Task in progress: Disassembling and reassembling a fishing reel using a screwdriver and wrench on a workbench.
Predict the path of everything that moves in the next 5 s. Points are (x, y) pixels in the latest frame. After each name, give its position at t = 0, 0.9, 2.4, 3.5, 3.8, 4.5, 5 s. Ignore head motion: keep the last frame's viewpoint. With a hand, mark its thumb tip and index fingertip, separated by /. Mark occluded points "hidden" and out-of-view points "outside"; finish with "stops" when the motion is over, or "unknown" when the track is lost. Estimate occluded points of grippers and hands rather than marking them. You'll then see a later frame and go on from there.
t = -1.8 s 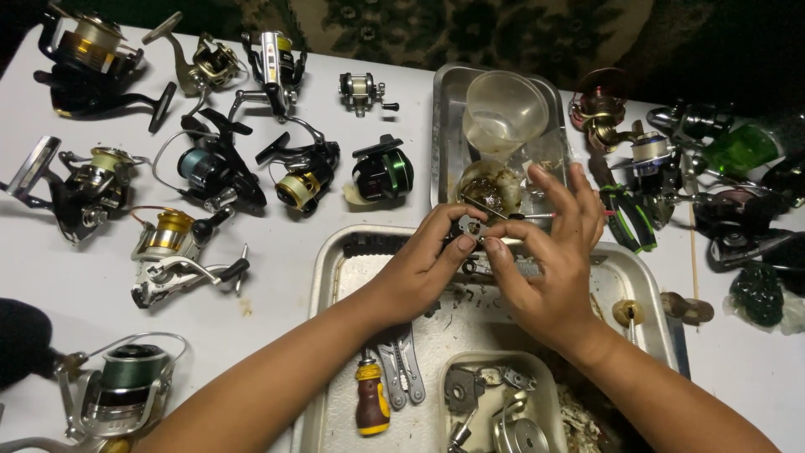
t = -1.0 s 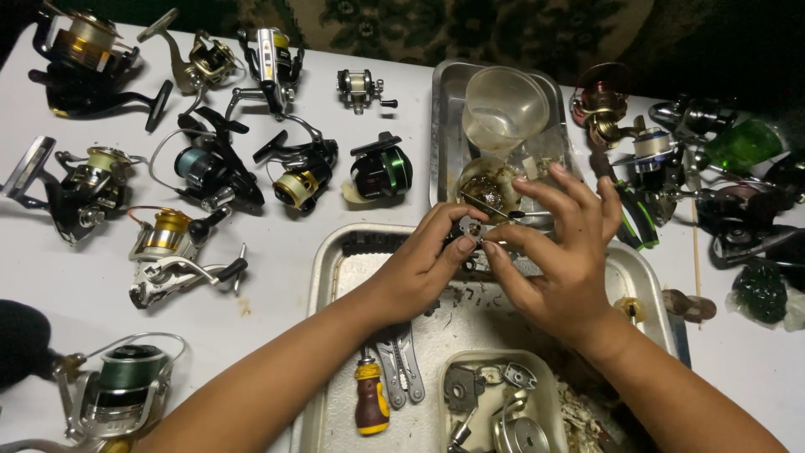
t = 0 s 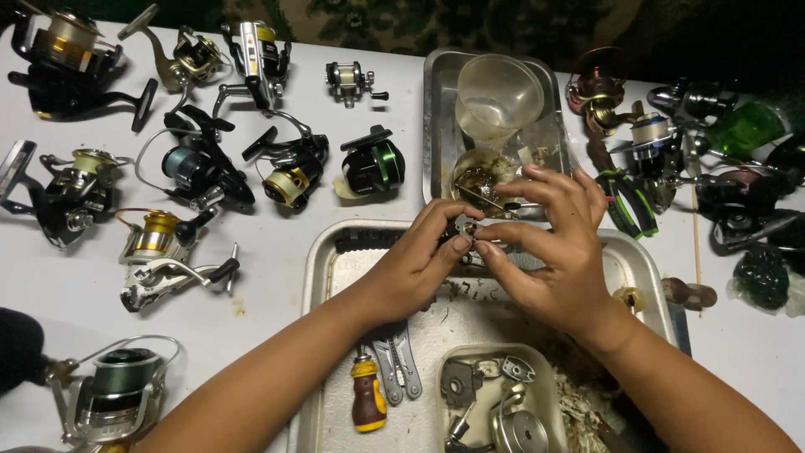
partly disassembled reel body with gold foot: (467, 237) (468, 240) (448, 207) (488, 288) (487, 285) (477, 284) (471, 287)
left hand: (466, 238)/(481, 213) (467, 240)/(482, 216) (437, 208)/(450, 187) (480, 285)/(496, 280) (480, 287)/(501, 270) (477, 287)/(495, 279) (476, 285)/(498, 271)
right hand: (480, 244)/(480, 234) (478, 247)/(486, 236) (559, 295)/(554, 287) (513, 276)/(506, 255) (490, 282)/(482, 256) (493, 258)/(484, 255) (493, 260)/(479, 260)

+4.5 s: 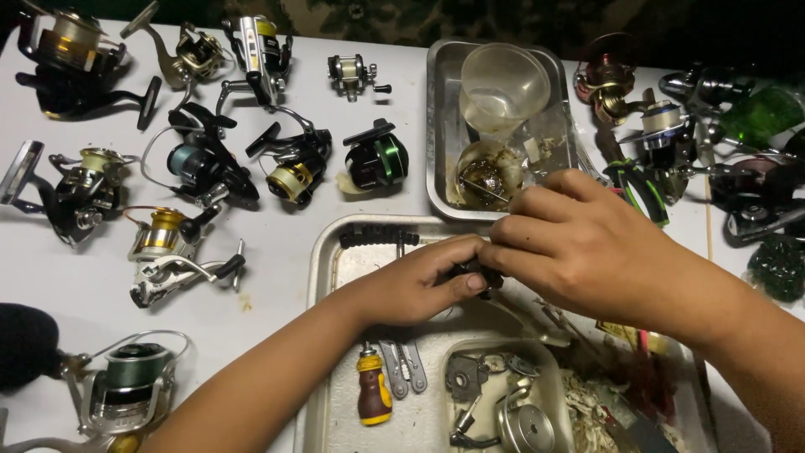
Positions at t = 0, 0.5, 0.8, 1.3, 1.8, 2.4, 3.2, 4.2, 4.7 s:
partly disassembled reel body with gold foot: (483, 278) (477, 281) (474, 271) (472, 262) (466, 252) (465, 248) (466, 247) (477, 248) (465, 245)
left hand: (483, 281)/(501, 273) (482, 279)/(504, 265) (479, 276)/(502, 253) (477, 265)/(499, 244) (478, 262)/(494, 242) (477, 258)/(491, 234) (477, 253)/(489, 226) stops
right hand: (499, 251)/(490, 248) (499, 254)/(485, 254) (482, 261)/(481, 241) (476, 257)/(480, 242) (472, 240)/(482, 238) (470, 243)/(483, 232) (465, 237)/(486, 227) (484, 236)/(493, 216) (465, 230)/(489, 225)

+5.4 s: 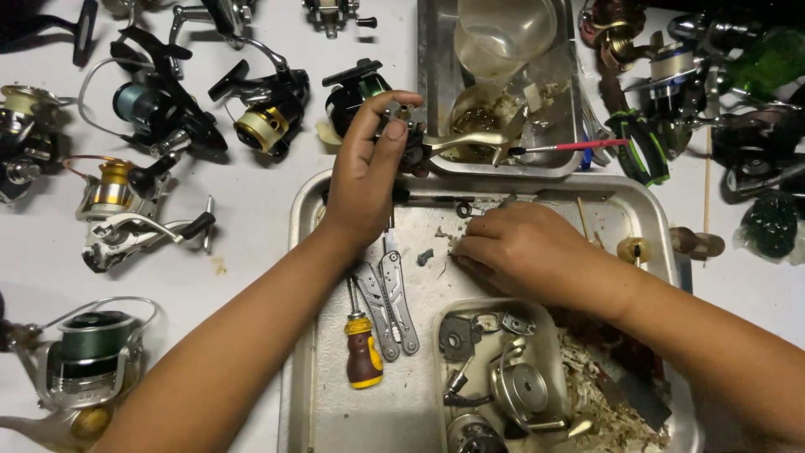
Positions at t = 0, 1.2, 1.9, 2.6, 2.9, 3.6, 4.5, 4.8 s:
partly disassembled reel body with gold foot: (413, 138) (462, 192) (465, 195) (463, 194) (464, 199) (455, 185) (455, 187) (449, 179)
long screwdriver with clear and red handle: hidden (598, 363) (598, 363) (598, 363) (598, 363) (598, 363) (720, 315) (717, 220)
left hand: (397, 123)/(417, 96) (452, 194)/(457, 162) (459, 197)/(463, 165) (459, 198)/(468, 165) (457, 196)/(469, 174) (438, 179)/(443, 162) (439, 178)/(448, 159) (427, 168)/(440, 149)
right hand: (462, 253)/(469, 251) (478, 174)/(471, 176) (481, 190)/(481, 187) (480, 176)/(472, 174) (479, 175)/(467, 172) (601, 299)/(590, 292) (738, 326)/(763, 283) outside

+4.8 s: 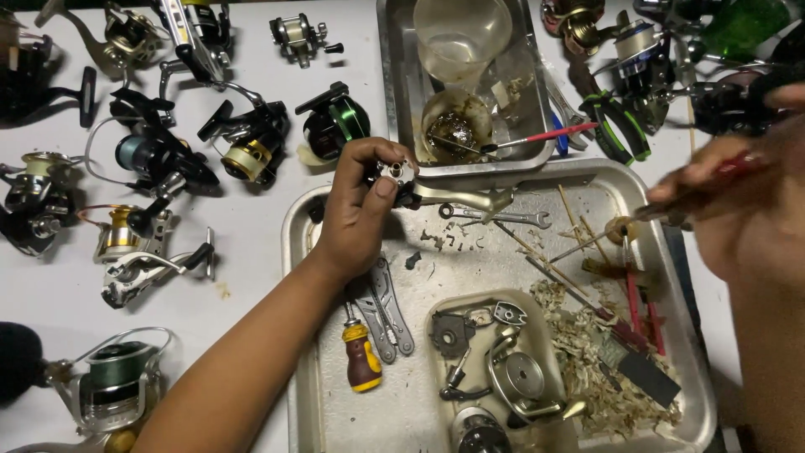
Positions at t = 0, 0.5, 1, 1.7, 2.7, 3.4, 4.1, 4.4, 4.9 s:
partly disassembled reel body with gold foot: (409, 186) (384, 170) (379, 174) (381, 175) (427, 214) (427, 217) (425, 216) (423, 204) (416, 193)
long screwdriver with clear and red handle: (686, 191) (489, 198) (456, 222) (507, 188) (471, 181) (472, 186) (469, 185) (462, 180) (454, 173)
left hand: (386, 178)/(397, 159) (356, 160)/(369, 140) (347, 157)/(359, 139) (360, 159)/(373, 143) (416, 203)/(427, 171) (419, 207)/(430, 173) (417, 205)/(430, 173) (412, 197)/(420, 162) (404, 190)/(411, 158)
right hand: (803, 154)/(775, 102) (491, 213)/(493, 217) (463, 235)/(450, 223) (507, 206)/(519, 209) (455, 201)/(439, 188) (462, 204)/(440, 194) (453, 201)/(438, 190) (444, 190)/(431, 176) (447, 175)/(431, 172)

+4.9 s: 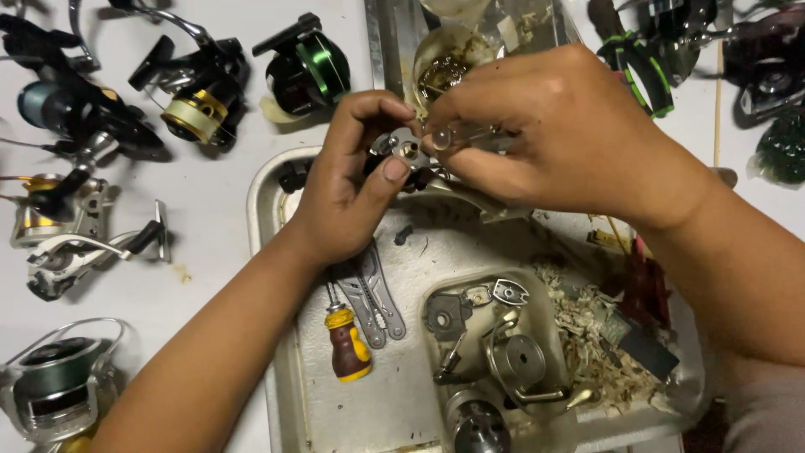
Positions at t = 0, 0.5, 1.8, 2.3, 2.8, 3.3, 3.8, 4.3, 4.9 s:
right hand: (451, 138)/(432, 133) (457, 144)/(431, 132) (452, 132)/(430, 125) (453, 130)/(441, 120) (456, 136)/(443, 118) (453, 132)/(427, 112) (449, 134)/(417, 113) (440, 142)/(416, 126) (436, 145)/(420, 129)

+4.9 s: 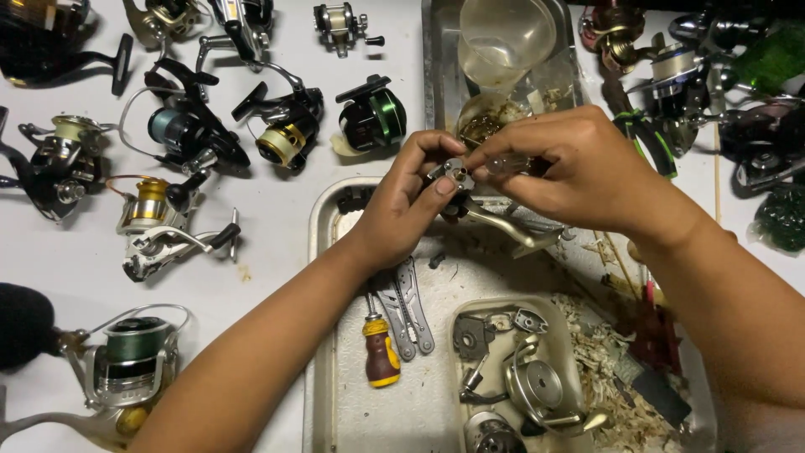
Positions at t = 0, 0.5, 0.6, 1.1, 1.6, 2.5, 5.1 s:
long screwdriver with clear and red handle: (508, 165) (511, 164) (512, 163) (513, 156) (731, 19) (640, 42) hidden
left hand: (451, 181)/(459, 150) (454, 186)/(463, 152) (456, 187)/(471, 156) (453, 188)/(470, 171) (445, 182)/(465, 168) (447, 182)/(465, 168) (459, 173)/(477, 163)
right hand: (481, 180)/(469, 166) (475, 184)/(471, 170) (477, 184)/(475, 172) (481, 188)/(470, 166) outside/(653, 8) outside unknown

